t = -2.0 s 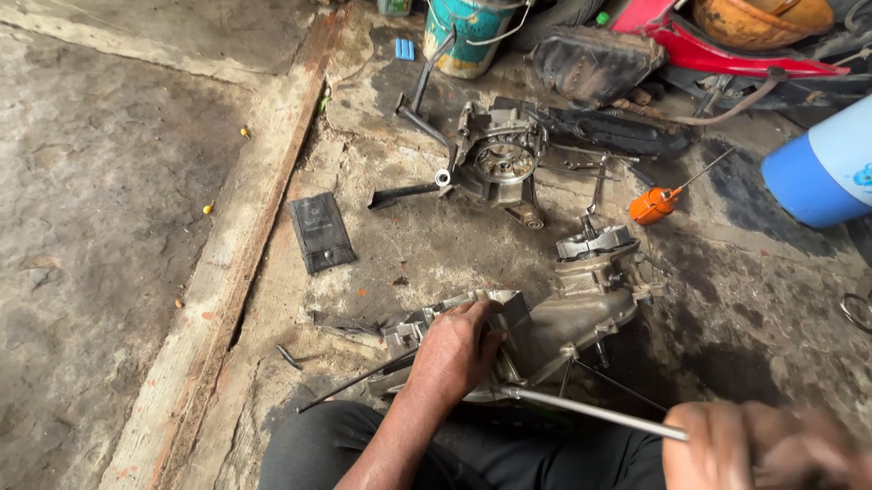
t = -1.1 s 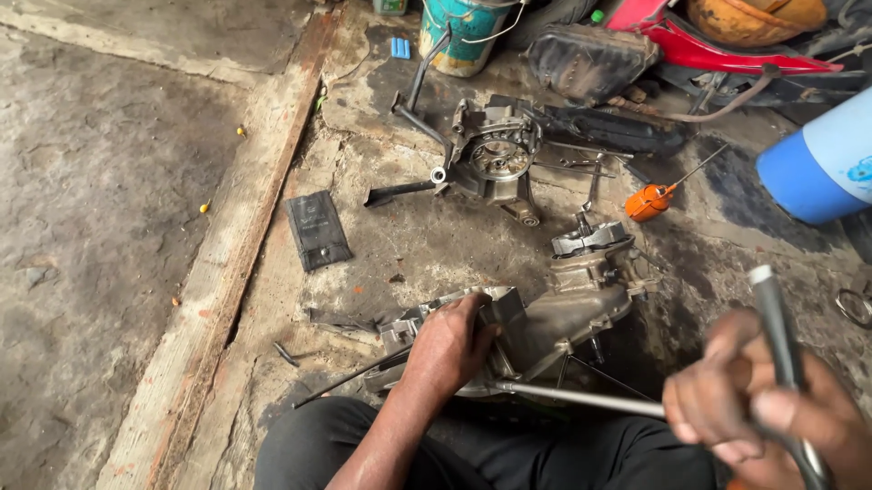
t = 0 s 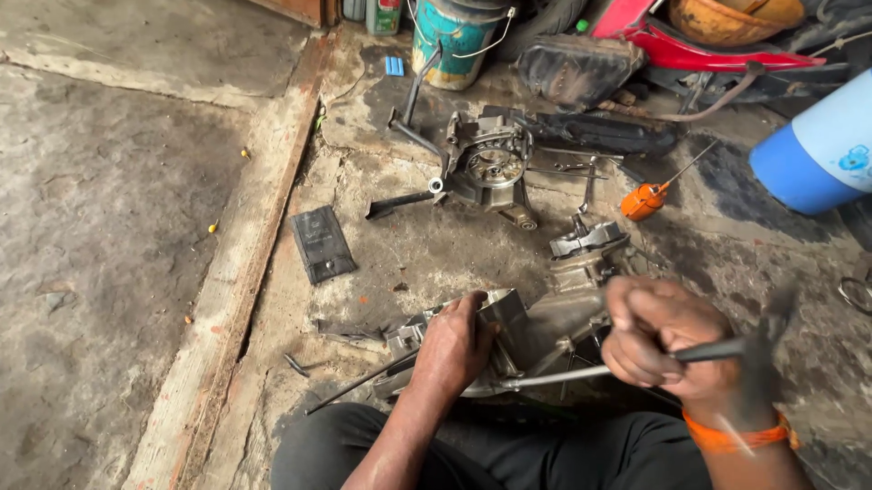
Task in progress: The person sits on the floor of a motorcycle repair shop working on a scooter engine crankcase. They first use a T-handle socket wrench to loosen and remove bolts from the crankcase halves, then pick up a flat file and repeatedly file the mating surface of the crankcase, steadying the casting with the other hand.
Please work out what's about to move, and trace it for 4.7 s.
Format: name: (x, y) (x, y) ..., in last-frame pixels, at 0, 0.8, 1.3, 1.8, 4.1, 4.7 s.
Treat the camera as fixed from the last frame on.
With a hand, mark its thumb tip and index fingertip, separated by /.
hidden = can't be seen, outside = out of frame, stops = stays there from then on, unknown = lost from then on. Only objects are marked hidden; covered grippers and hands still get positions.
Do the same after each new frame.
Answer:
T-handle socket wrench: (627, 366) (641, 425) (636, 409) (642, 429) outside hidden
left hand: (495, 327)/(480, 294) (495, 330)/(478, 299) (494, 328)/(480, 295) (611, 441)/(601, 399) (510, 334)/(473, 291) (506, 321)/(476, 292)
right hand: (683, 304)/(650, 344) (685, 395)/(761, 394) (731, 444)/(664, 409) (737, 418)/(698, 427) (850, 481)/(847, 485) (704, 418)/(708, 409)

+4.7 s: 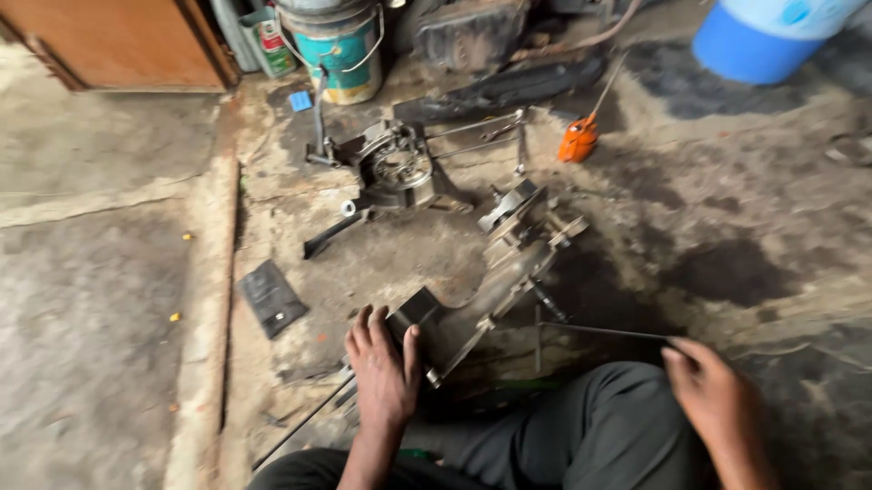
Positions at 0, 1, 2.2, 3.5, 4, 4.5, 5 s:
long scooter engine crankcase: (456, 327) (445, 322) (446, 327) (447, 310) (468, 285) (444, 319) (442, 323)
flat green and steel hacksaw blade (file): hidden hidden (526, 355) hidden hidden (508, 371) (511, 385)
left hand: (412, 327)/(381, 306) (379, 323)/(374, 306) (373, 320)/(369, 309) (407, 311)/(401, 300) (429, 314)/(422, 301) (387, 327)/(384, 312) (388, 329)/(384, 313)
right hand: (668, 355)/(675, 343) (546, 318)/(546, 310) (537, 355)/(523, 335) unknown

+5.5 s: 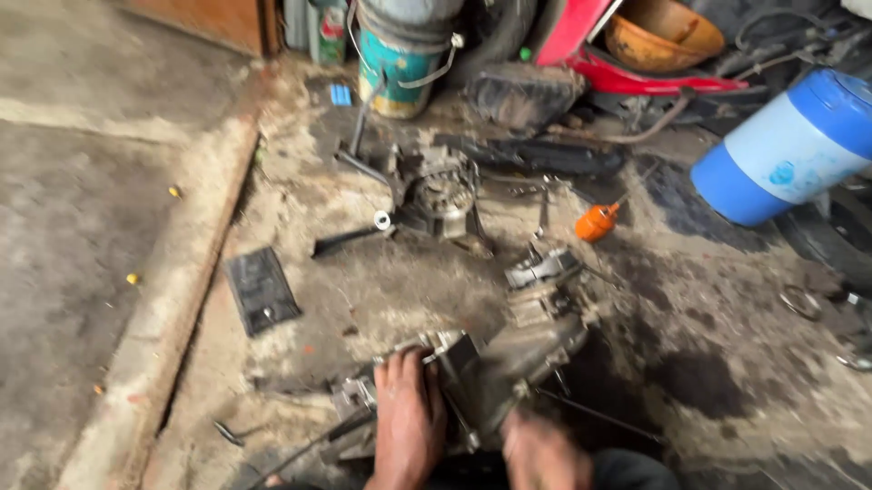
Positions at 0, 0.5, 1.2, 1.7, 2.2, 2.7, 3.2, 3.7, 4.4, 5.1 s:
flat green and steel hacksaw blade (file): (571, 455) (586, 455) (657, 432) (585, 434) (546, 434) (546, 425) (607, 391) (608, 310) (609, 253) (576, 296)
left hand: (431, 369)/(427, 351) (430, 365)/(426, 349) (372, 342)/(403, 334) (214, 362)/(278, 320) (258, 344)/(319, 317) (271, 340)/(328, 320) (293, 331)/(336, 317) (360, 347)/(324, 373) (373, 353)/(354, 411) (320, 356)/(289, 386)
right hand: (545, 418)/(539, 401) (560, 416)/(563, 396) (562, 421)/(559, 409) (531, 415)/(528, 395) (464, 430)/(455, 411) (458, 421)/(451, 406) (543, 369)/(533, 370) (641, 322)/(637, 321) (602, 292)/(590, 302) (586, 315)/(594, 343)

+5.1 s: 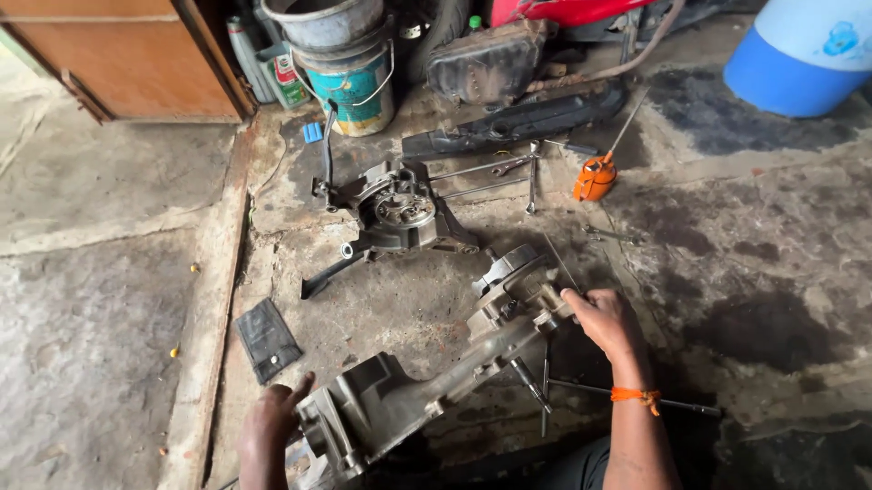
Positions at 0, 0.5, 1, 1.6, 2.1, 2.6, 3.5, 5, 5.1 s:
long scooter engine crankcase: (429, 388) (422, 374) (416, 363) (407, 370) (391, 383) (404, 410) (428, 397) (439, 394) (435, 394)
flat green and steel hacksaw blade (file): (564, 268) (548, 317) (481, 357) (491, 412) (500, 413) (724, 327) (663, 325) (638, 358) (599, 381)
left hand: (314, 386)/(297, 417) (299, 351)/(292, 356) (348, 366)/(341, 360) (337, 368)/(331, 359) (331, 360)/(325, 357) (370, 386)/(361, 398) (363, 365)/(346, 384) (364, 356)/(346, 378) (366, 359)/(347, 380)
right hand: (568, 291)/(585, 319) (627, 255)/(619, 255) (510, 282)/(490, 282) (588, 322)/(596, 321) (511, 406)/(502, 403) (669, 288)/(630, 287) (573, 313)/(572, 302) (563, 306)/(567, 293) (543, 311)/(546, 302)

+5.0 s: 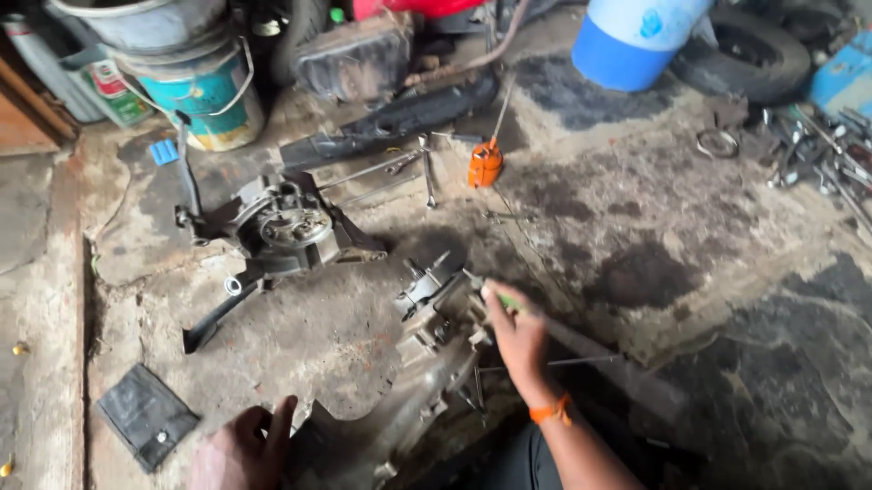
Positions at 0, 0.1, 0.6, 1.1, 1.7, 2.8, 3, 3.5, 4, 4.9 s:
flat green and steel hacksaw blade (file): (565, 333) (536, 365) (558, 364) (570, 349) (581, 330) (535, 241) (573, 232) (583, 287) (580, 264) (591, 270)
left hand: (288, 401)/(270, 431) (291, 404)/(271, 433) (289, 399)/(270, 430) (287, 402)/(269, 432) (284, 407)/(266, 437) (308, 412)/(287, 444) (309, 412)/(291, 447) (290, 406)/(272, 436) (282, 398)/(264, 436) (275, 404)/(256, 441)
right hand: (489, 297)/(490, 283) (471, 306)/(473, 296) (484, 304)/(486, 304) (489, 301)/(490, 303) (496, 288)/(500, 290) (506, 262)/(509, 262) (511, 263)/(516, 263) (498, 284)/(509, 283) (500, 274)/(503, 275) (503, 270)/(511, 269)

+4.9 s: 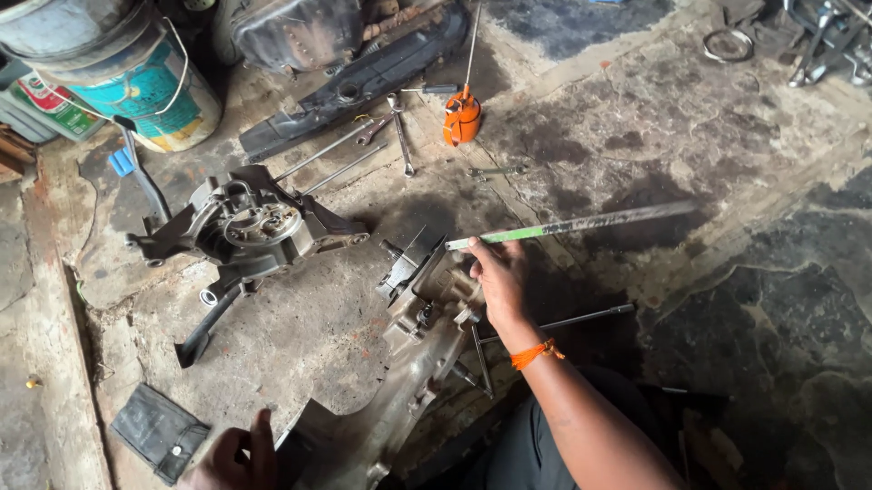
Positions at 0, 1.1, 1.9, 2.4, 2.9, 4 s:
long scooter engine crankcase: (371, 419) (374, 415) (372, 416) (367, 418) (358, 427) (355, 429)
flat green and steel hacksaw blade (file): (565, 226) (561, 227) (546, 284) (458, 246) (437, 266) (448, 255)
left hand: (260, 414)/(247, 453) (263, 409)/(252, 448) (271, 408)/(263, 440) (268, 408)/(262, 436) (267, 408)/(263, 436) (262, 409)/(256, 447)
right hand: (474, 240)/(483, 237) (467, 243)/(472, 239) (529, 211)/(534, 179) (448, 240)/(443, 220) (432, 266)/(424, 253) (445, 252)/(442, 239)

